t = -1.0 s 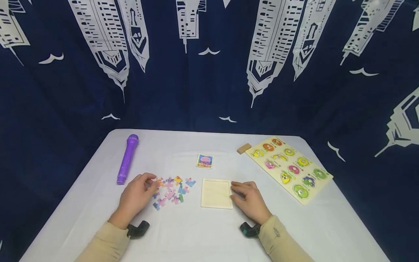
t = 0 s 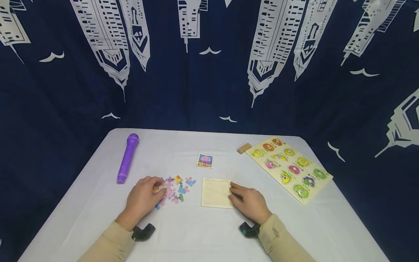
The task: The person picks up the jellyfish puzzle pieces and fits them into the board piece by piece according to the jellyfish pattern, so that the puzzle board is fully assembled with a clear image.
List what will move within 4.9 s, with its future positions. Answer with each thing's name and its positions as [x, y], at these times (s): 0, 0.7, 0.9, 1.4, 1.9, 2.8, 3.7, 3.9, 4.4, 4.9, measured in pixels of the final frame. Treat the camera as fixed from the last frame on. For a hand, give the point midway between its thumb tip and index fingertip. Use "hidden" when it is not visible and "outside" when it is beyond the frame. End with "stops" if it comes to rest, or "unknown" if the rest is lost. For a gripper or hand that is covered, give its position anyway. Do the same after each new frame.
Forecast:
blue corner puzzle piece with pink tabs: [191, 181] [191, 181] [191, 181] [191, 181] [192, 185] [192, 183] [215, 186] [218, 186] [222, 187] [225, 189]
left hand: [168, 186] [183, 184] [187, 181] [194, 181] [195, 183] [196, 184] [219, 186] [221, 184] [226, 188] [227, 190]

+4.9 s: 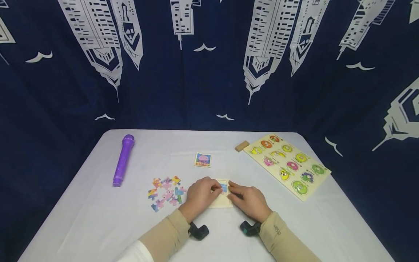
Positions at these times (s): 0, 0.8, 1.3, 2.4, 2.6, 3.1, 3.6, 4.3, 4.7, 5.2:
pink jellyfish face puzzle piece: [168, 194] [168, 194] [168, 194] [168, 194] [168, 194] [167, 193] [168, 191] [166, 188] [174, 187] [189, 186]
left hand: [225, 189] [226, 189] [225, 188] [163, 190] [168, 192] [174, 193] [174, 190] [174, 183] [177, 184] [191, 183]

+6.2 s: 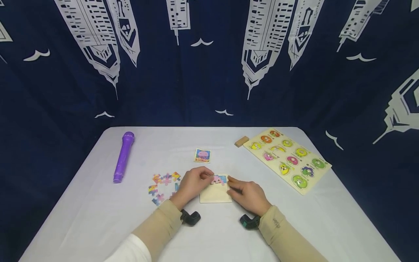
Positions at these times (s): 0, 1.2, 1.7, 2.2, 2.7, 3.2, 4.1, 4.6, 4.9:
left hand: [217, 177] [220, 179] [221, 181] [221, 180] [221, 179] [196, 172] [160, 202] [163, 197] [164, 195]

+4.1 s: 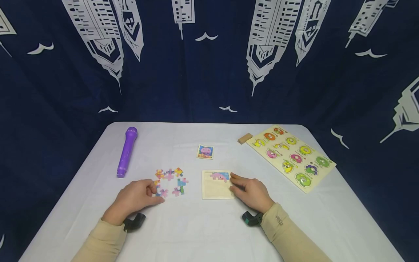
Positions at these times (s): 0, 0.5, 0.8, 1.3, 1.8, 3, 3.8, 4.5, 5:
blue and pink corner puzzle piece: [182, 182] [182, 182] [182, 182] [182, 182] [182, 182] [182, 182] [184, 180] [192, 182] [195, 183]
left hand: [163, 197] [166, 192] [167, 191] [166, 190] [160, 184] [172, 184] [189, 184] [194, 182] [195, 183]

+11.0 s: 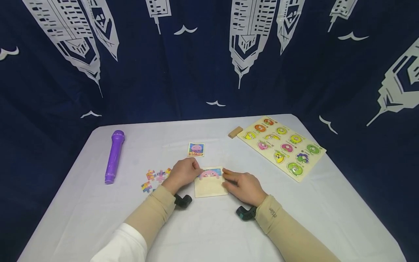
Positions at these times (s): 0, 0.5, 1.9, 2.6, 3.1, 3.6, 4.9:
left hand: [205, 172] [204, 169] [148, 178] [160, 185] [142, 180] [151, 183] [159, 189]

